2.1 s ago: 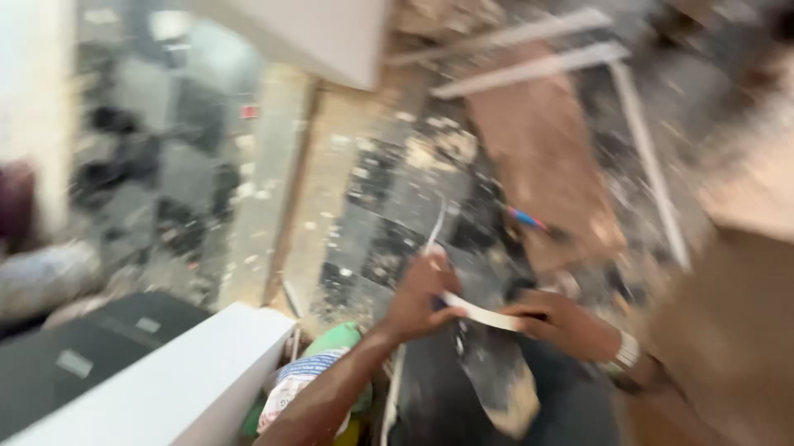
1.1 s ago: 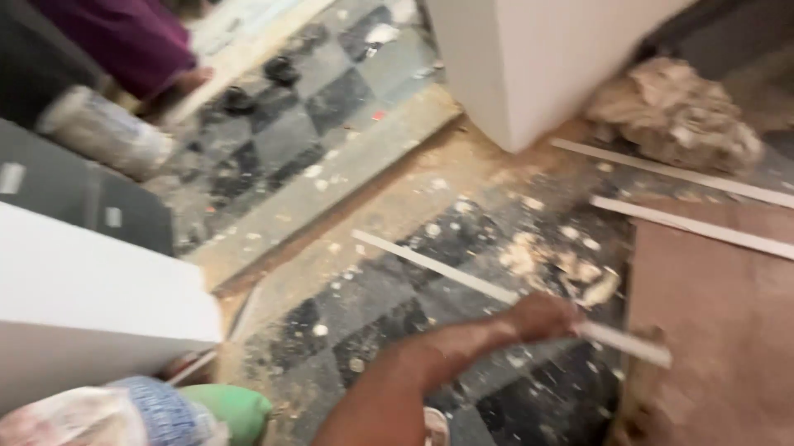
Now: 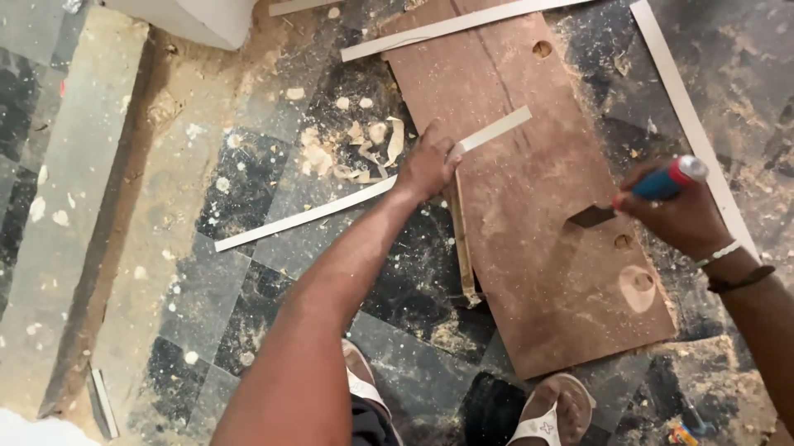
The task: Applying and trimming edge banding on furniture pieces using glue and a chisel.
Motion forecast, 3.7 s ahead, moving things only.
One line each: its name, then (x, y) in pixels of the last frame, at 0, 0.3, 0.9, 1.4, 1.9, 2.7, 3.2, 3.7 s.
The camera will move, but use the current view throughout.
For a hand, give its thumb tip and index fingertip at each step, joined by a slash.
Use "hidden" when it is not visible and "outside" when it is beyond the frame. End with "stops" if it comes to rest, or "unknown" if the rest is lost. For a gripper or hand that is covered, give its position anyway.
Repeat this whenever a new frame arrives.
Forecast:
white edge banding strip: (377, 190) (394, 212) (371, 204) (373, 173) stops
chisel with blue and red handle: (639, 195) (648, 211) (660, 216) (548, 166) (486, 153) (615, 272) (635, 257) (648, 274)
wooden-handled hammer: (463, 242) (471, 295) (485, 332) (485, 332) (487, 307) (591, 337) (608, 351) (614, 368)
left hand: (462, 158)/(454, 151) (485, 209)/(477, 203) (479, 217)/(489, 192) (585, 178)/(572, 150) (537, 165)/(512, 152) (641, 295)/(658, 271) (684, 278)/(686, 251) (706, 292)/(696, 273)
right hand: (620, 200)/(626, 188) (598, 220)/(610, 219) (610, 214)/(607, 205) (528, 254)/(531, 221) (511, 281)/(507, 278) (576, 347)/(579, 361) (586, 370)/(591, 382) (591, 374)/(595, 384)

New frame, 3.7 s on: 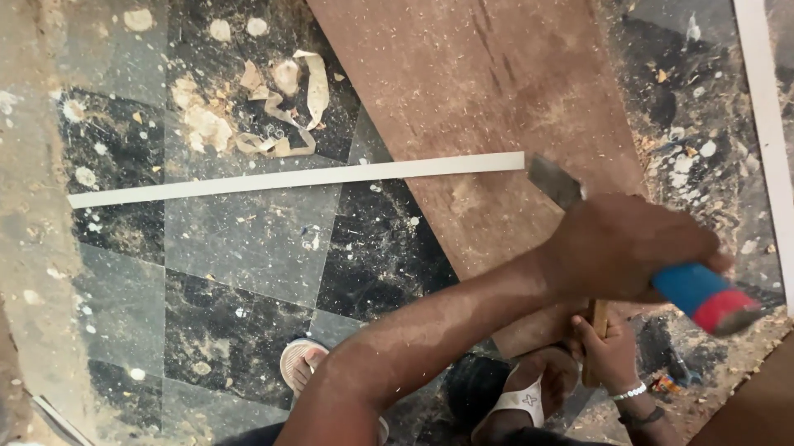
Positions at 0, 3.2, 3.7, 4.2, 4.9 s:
white edge banding strip: (298, 177) (298, 177) (298, 177) (298, 177) (224, 173)
chisel with blue and red handle: (645, 254) (675, 235) (667, 238) (669, 258) (649, 217)
wooden-handled hammer: (599, 316) hidden hidden outside (695, 273)
left hand: (719, 281)/(708, 255) (744, 238)/(747, 203) (737, 239)/(737, 210) (733, 274)/(722, 266) (434, 147)/(413, 115)

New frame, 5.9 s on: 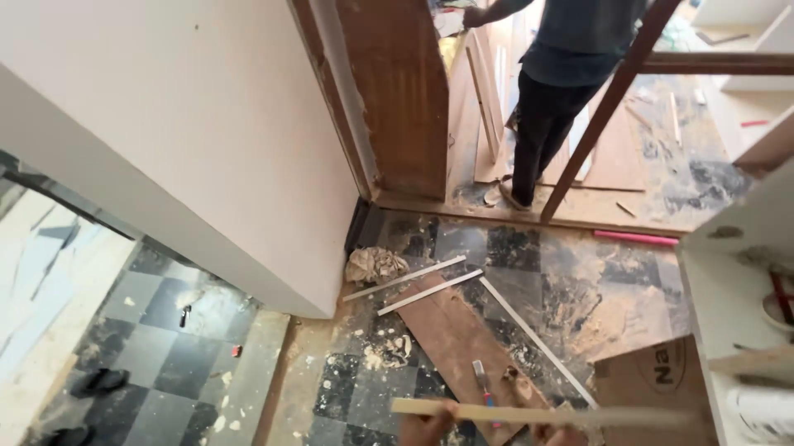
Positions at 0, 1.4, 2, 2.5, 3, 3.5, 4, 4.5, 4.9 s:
white edge banding strip: (533, 415) outside outside outside outside outside outside outside outside
left hand: (444, 405)/(445, 406) (790, 438)/(787, 408) outside outside outside/(786, 410) outside/(779, 403) outside/(781, 405) outside/(784, 405) outside/(786, 409)

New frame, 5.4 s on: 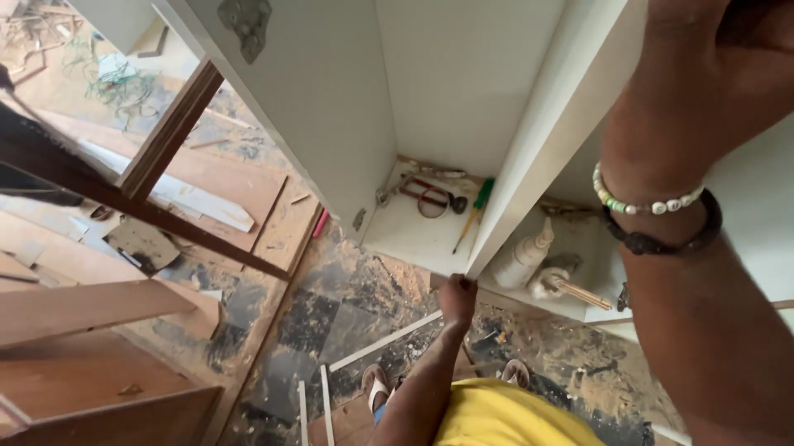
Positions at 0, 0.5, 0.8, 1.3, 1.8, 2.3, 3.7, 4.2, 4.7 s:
white edge banding strip: (546, 149) (507, 174) (451, 311) outside outside outside outside outside outside
left hand: (477, 281)/(469, 282) (450, 302)/(451, 304) (376, 441)/(373, 437) outside outside outside outside outside outside
right hand: outside/(665, 28) (592, 96)/(625, 79) (529, 246)/(533, 221) (502, 312)/(504, 293) outside outside unknown

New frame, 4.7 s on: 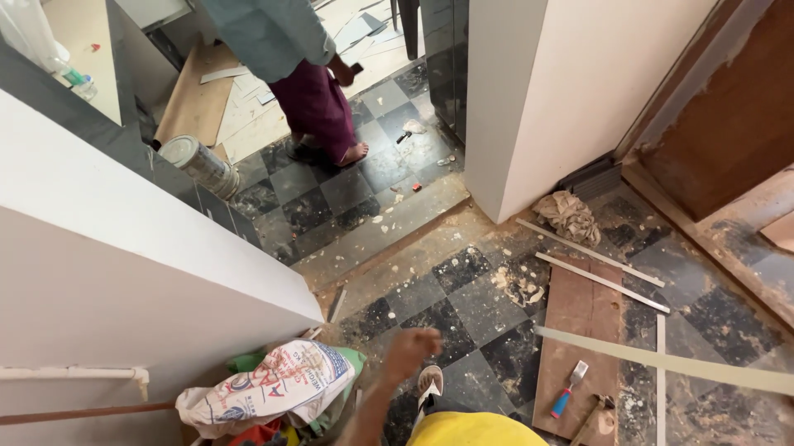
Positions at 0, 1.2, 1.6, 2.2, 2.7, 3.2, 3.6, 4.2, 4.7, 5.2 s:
white edge banding strip: (676, 363) (623, 419) (610, 396) (582, 355) (572, 382) (515, 389) (442, 353) (506, 370) outside outside
small white glue cup: hidden outside outside outside outside (526, 407) (460, 364) (524, 395) outside outside
wooden glue spreader stick: hidden hidden hidden hidden hidden hidden (493, 371) (558, 425) outside outside
left hand: (438, 335)/(440, 346) (591, 418)/(585, 433) (581, 403)/(577, 420) (556, 371)/(557, 388) (573, 419)/(562, 397) (519, 430)/(509, 387) (455, 387)/(444, 355) (517, 415)/(523, 390) outside outside
right hand: (660, 424)/(661, 416) outside outside unknown

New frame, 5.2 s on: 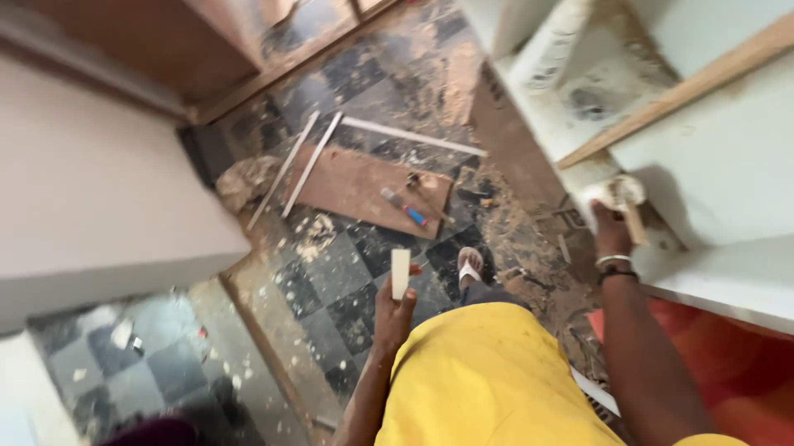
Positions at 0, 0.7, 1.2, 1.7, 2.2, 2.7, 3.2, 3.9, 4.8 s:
white edge banding strip: (399, 275) (338, 276) (339, 310) (336, 307) (372, 280) (471, 233) (550, 197) (635, 166) (628, 179)
wooden glue spreader stick: (633, 219) hidden hidden hidden hidden (648, 213) (669, 191) (656, 173) (650, 188)
left hand: (414, 287)/(414, 266) (351, 303)/(367, 296) (347, 342)/(350, 340) (345, 337)/(356, 329) (374, 310)/(387, 308) (464, 260)/(471, 266) (534, 220)/(534, 234) (629, 210)/(623, 164) (626, 203)/(616, 175)
right hand: (591, 202)/(615, 191) (464, 223)/(465, 222) (348, 299)/(356, 294) (384, 257)/(380, 250) (616, 223)/(625, 205) (637, 238)/(656, 211) (680, 197)/(680, 192) (644, 190)/(646, 185) (648, 192)/(643, 203)

